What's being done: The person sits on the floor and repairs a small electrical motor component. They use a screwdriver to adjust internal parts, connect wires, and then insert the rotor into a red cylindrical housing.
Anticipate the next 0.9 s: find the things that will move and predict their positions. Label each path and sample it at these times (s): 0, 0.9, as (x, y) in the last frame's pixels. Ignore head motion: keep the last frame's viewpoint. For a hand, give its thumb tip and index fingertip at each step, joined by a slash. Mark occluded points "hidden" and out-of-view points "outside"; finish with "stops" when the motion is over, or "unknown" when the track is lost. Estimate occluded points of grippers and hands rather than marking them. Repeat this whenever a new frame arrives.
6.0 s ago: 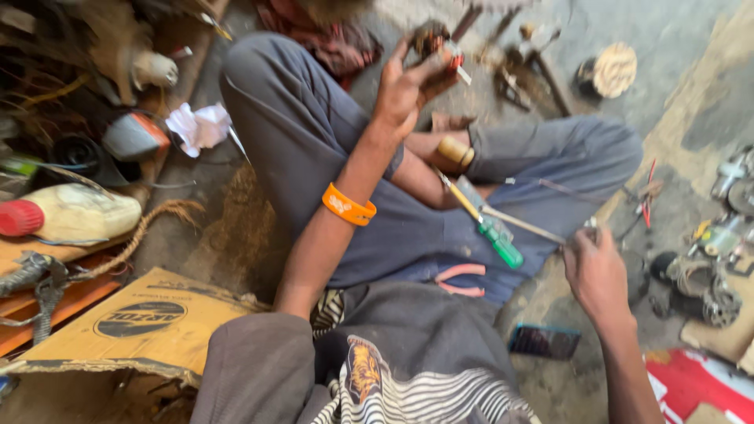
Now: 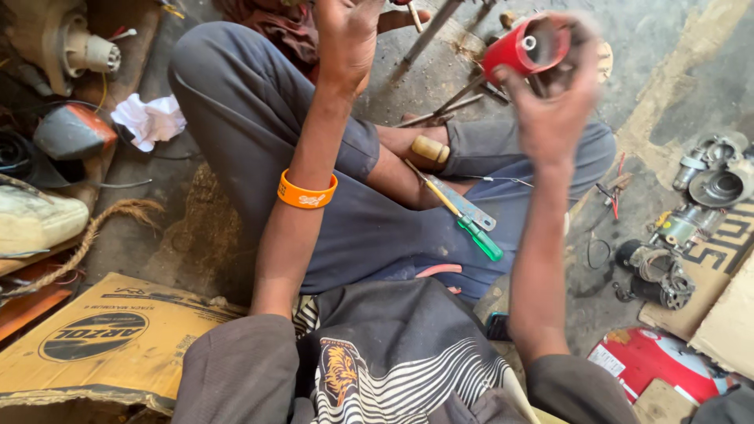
red cylindrical motor housing: (525, 51) (483, 88)
right hand: (492, 61)/(549, 16) (456, 103)/(497, 57)

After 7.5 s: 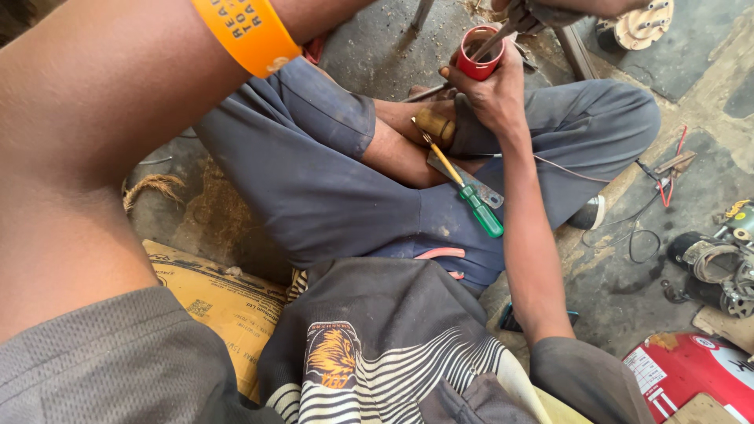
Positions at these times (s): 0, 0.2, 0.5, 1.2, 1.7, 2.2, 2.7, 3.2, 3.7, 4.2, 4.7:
red cylindrical motor housing: (481, 52) (492, 45) (512, 30) (541, 20) (552, 33) (550, 50) (552, 56) (554, 61) (567, 69) (582, 77) (582, 65)
motor rotor with round end cap: hidden (543, 11) (539, 4) outside (567, 23) (573, 42) hidden hidden hidden hidden hidden
right hand: (438, 68)/(463, 44) (445, 60)/(468, 41) (457, 37)/(479, 25) (481, 14)/outside (499, 18)/outside (506, 38)/(550, 5) (495, 44)/(530, 11) (499, 45)/outside (524, 37)/outside (529, 55)/(570, 11) (529, 79)/(577, 6)

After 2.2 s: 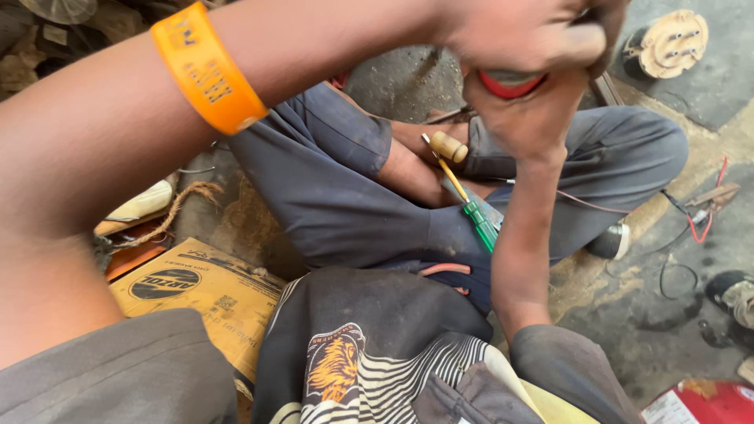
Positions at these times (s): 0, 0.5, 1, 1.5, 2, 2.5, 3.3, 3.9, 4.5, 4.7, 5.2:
red cylindrical motor housing: (510, 82) (512, 87) (514, 92) (520, 98) (528, 104) (523, 94) (505, 108) (500, 103) (495, 98) (494, 98) (474, 92)
motor rotor with round end cap: (516, 75) hidden hidden hidden hidden hidden hidden hidden (525, 103) (533, 100) (518, 79)
left hand: (571, 56)/(595, 53) (562, 65)/(578, 57) (569, 79)/(564, 46) (601, 73)/(620, 37) (603, 69)/(618, 28) (586, 58)/(616, 17) (556, 89)/(560, 51) (616, 32)/(597, 35) (577, 30)/(571, 39) (587, 24)/(582, 44) (454, 32)/(496, 26)
right hand: (470, 73)/(508, 45) (465, 78)/(495, 50) (463, 79)/(510, 41) (474, 72)/(524, 26) (474, 86)/(512, 50) (471, 106)/(518, 46) (455, 128)/(499, 63) (519, 88)/(556, 17) (569, 89)/(570, 30) (580, 94)/(553, 39) (596, 78)/(592, 21)

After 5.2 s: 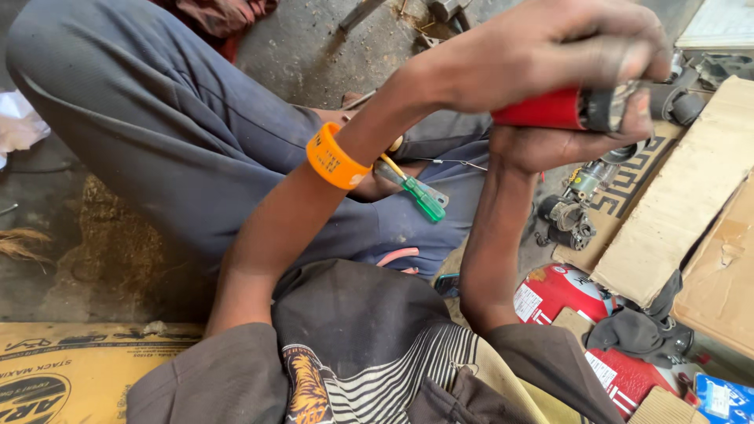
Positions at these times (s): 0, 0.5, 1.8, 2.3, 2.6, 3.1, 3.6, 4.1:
red cylindrical motor housing: (542, 108) (554, 98) (559, 104) (559, 105) (574, 93) (600, 88) (585, 89) (591, 100)
motor rotor with round end cap: (606, 106) (602, 98) (600, 100) (586, 93) (606, 81) (638, 76) (624, 79) (624, 86)
hammer with wooden handle: (457, 18) (457, 18) (457, 18) hidden hidden hidden outside (702, 78)
left hand: (617, 71)/(648, 69) (576, 138)/(635, 71) (625, 143)/(650, 66) (655, 115)/(660, 72) (661, 101)/(672, 58) (641, 96)/(668, 56) (631, 92)/(654, 51) (633, 115)/(701, 9)
right hand: (644, 105)/(641, 50) (641, 107)/(634, 63) (630, 97)/(604, 71) (588, 101)/(590, 73) (591, 99)/(618, 68) (507, 27)/(517, 7) outside (715, 116)/(725, 90)

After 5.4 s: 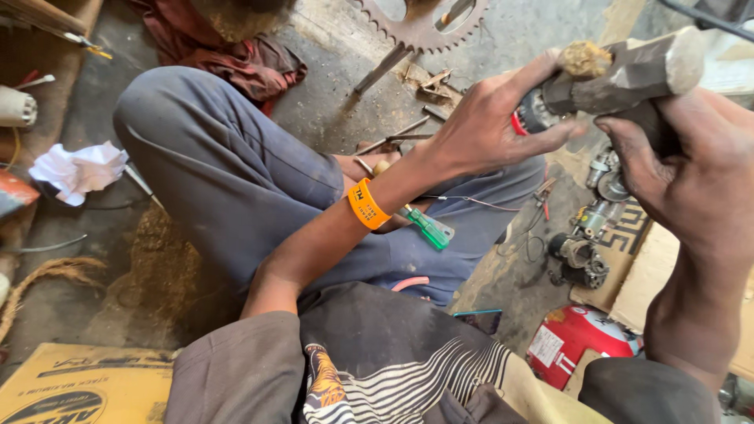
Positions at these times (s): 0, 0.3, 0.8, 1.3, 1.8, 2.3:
red cylindrical motor housing: (521, 120) (518, 106) (504, 84) (520, 82) (527, 98) (529, 118)
motor rotor with round end cap: (542, 108) (539, 96) (519, 52) (526, 39) (532, 61) (530, 89)
hammer with wooden handle: (630, 92) (647, 93) (512, 76) (526, 69) (661, 45) (661, 45)
left hand: (573, 137)/(560, 50) (560, 122)/(565, 61) (540, 54)/(541, 28) (545, 46)/(539, 23) (547, 68)/(543, 42) (543, 115)/(564, 53)
right hand: (608, 123)/(627, 98) (605, 107)/(604, 124) (505, 27)/(497, 39) (511, 34)/(510, 25) (508, 126)/(566, 33) (489, 117)/(522, 67)

